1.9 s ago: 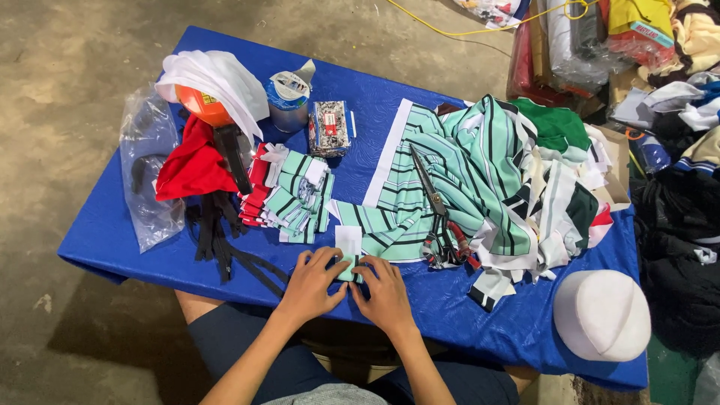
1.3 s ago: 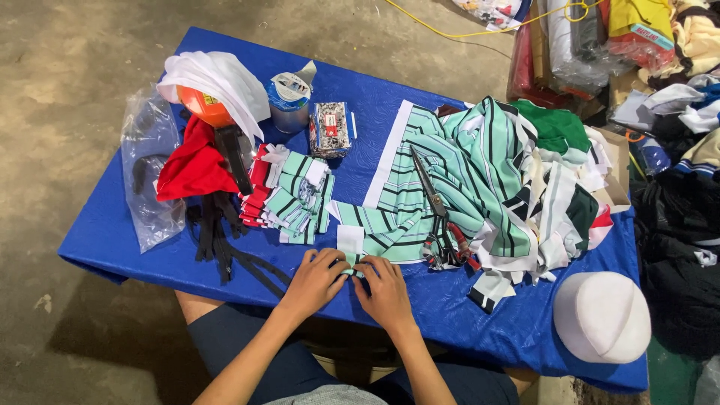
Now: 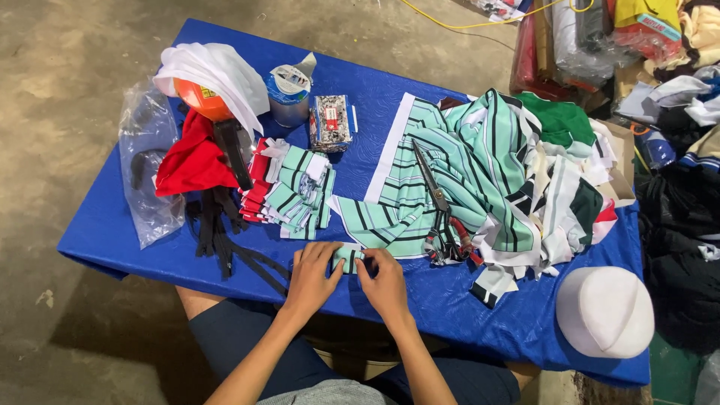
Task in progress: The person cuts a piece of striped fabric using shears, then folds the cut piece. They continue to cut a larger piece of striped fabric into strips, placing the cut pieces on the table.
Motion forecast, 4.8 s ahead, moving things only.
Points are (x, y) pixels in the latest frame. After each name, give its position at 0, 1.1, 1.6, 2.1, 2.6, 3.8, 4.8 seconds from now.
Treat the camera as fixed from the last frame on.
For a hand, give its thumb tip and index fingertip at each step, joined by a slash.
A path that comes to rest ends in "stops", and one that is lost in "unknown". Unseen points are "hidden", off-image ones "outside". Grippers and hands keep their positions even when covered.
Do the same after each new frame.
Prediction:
small mint striped fabric strip: (348, 259) (345, 260) (319, 214) (300, 209) (307, 207) hidden hidden
large mint striped fabric: (452, 175) (452, 175) (452, 175) (452, 175) (452, 175) (455, 168) (446, 154)
large shears with wrapped handles: (442, 206) (442, 206) (442, 206) (442, 206) (442, 206) (448, 237) (483, 196)
left hand: (341, 261)/(343, 245) (342, 261)/(344, 249) (300, 250)/(299, 239) (297, 238)/(291, 202) (302, 236)/(296, 205) (422, 197)/(400, 161) (442, 201)/(418, 173)
right hand: (358, 260)/(363, 255) (353, 260)/(351, 252) (328, 214)/(332, 207) (297, 199)/(304, 198) (329, 209)/(334, 207) (436, 252)/(445, 264) (463, 216)/(458, 220)

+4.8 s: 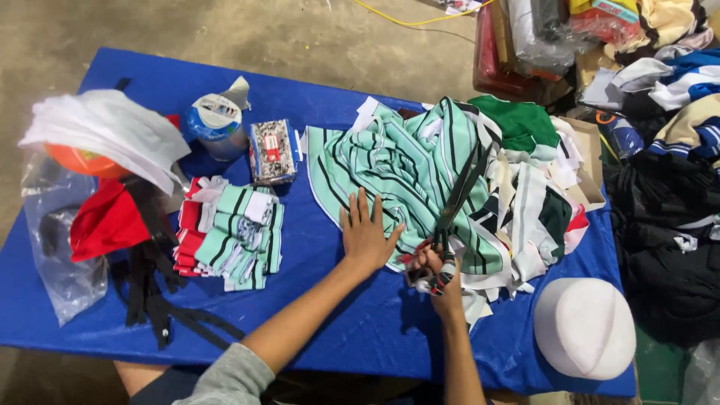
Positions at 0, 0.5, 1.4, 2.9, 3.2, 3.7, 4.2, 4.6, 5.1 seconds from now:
large mint striped fabric: (403, 178) (394, 178) (375, 202) (397, 175) (398, 174) (417, 183) (407, 184) (393, 189) (394, 192)
large shears with wrapped handles: (446, 223) (466, 218) (460, 236) (421, 205) (417, 228) (378, 300) (369, 306) (358, 320) (357, 317)
left hand: (404, 228)/(377, 198) (376, 193)/(359, 155) (362, 320)/(363, 287) (373, 189)/(364, 165) (337, 231)/(319, 225) (361, 176)/(360, 169) (360, 201)/(350, 183) (336, 238)/(325, 216) (334, 247)/(324, 217)
right hand: (426, 247)/(421, 250) (431, 247)/(434, 242) (452, 271)/(448, 269) (404, 243)/(408, 227) (407, 254)/(397, 253) (400, 332)/(368, 332) (383, 328)/(362, 343) (359, 335)/(371, 362) (355, 331)/(364, 357)

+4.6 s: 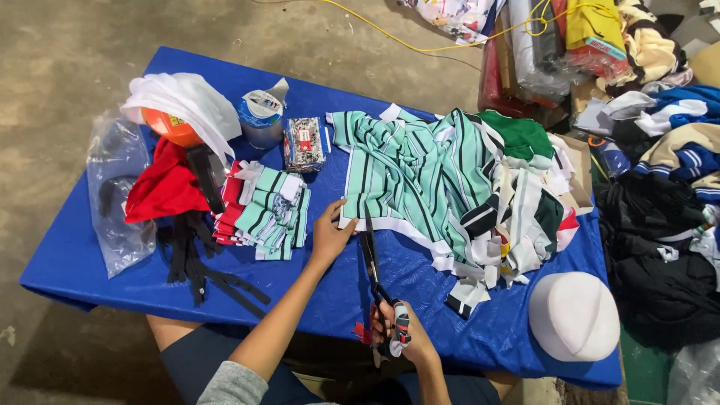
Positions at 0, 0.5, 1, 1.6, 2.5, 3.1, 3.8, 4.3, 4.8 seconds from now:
left hand: (357, 219)/(347, 200) (356, 225)/(348, 199) (357, 223)/(357, 213) stops
right hand: (376, 296)/(386, 321) (373, 293)/(379, 317) (384, 293)/(384, 320) (377, 289)/(378, 317) (369, 293)/(365, 317) (362, 297)/(368, 323) (364, 292)/(368, 321) stops

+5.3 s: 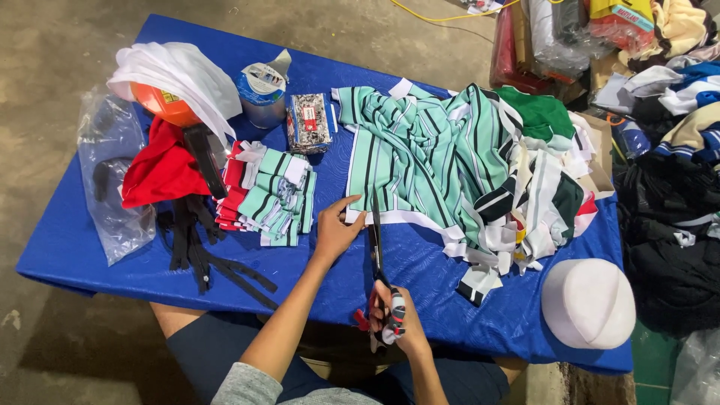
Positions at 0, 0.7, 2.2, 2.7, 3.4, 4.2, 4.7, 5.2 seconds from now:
large shears with wrapped handles: (379, 268) (439, 267) (404, 276) (391, 267) (392, 258) stops
left hand: (363, 212)/(362, 196) (372, 218)/(376, 206) (365, 192)/(360, 188) (369, 201)/(367, 190) (369, 206)/(366, 194) stops
right hand: (374, 281)/(378, 308) (466, 300)/(447, 311) (415, 297)/(412, 321) (398, 280)/(398, 310) (391, 269)/(394, 303) (383, 277)/(396, 302) stops

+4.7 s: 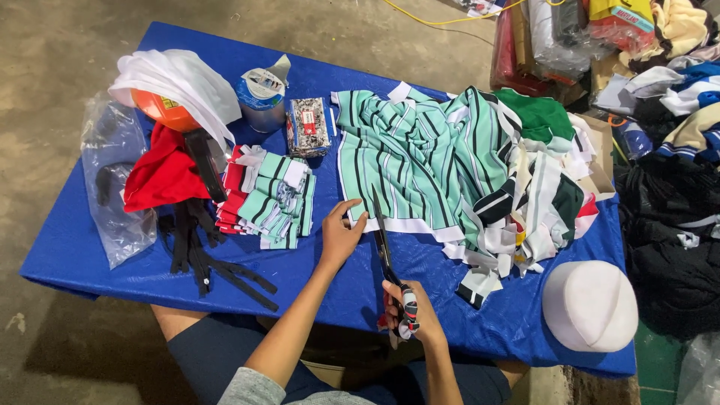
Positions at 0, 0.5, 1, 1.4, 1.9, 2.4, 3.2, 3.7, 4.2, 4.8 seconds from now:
large shears with wrapped handles: (386, 262) (387, 261) (387, 257) (385, 256) (387, 253) (386, 253) (386, 250) stops
right hand: (380, 282)/(395, 305) (381, 279)/(396, 306) (382, 275)/(397, 303) (380, 276)/(398, 301) (384, 270)/(397, 300) (386, 269)/(394, 298) (388, 264)/(389, 291) (389, 261)/(385, 286) stops

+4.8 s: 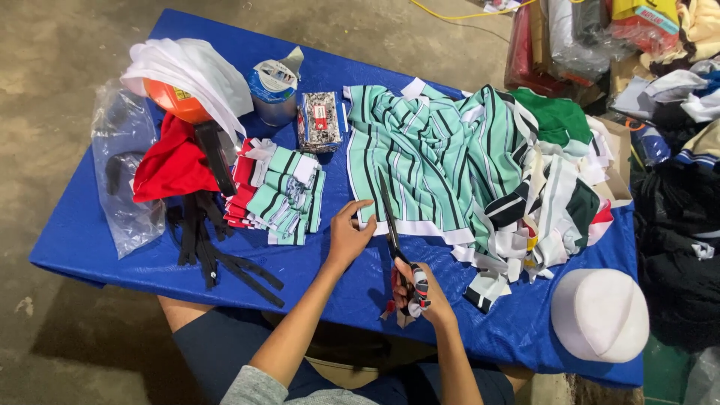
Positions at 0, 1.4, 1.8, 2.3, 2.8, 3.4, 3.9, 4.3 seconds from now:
left hand: (372, 220)/(373, 203) (371, 201)/(369, 190) (368, 207)/(363, 185) stops
right hand: (401, 261)/(389, 282) (396, 265)/(405, 294) (391, 274)/(394, 291) (389, 301)/(385, 288) (391, 279)/(389, 284) (391, 307)/(389, 281) (384, 296)/(387, 283) (386, 296)/(389, 288)

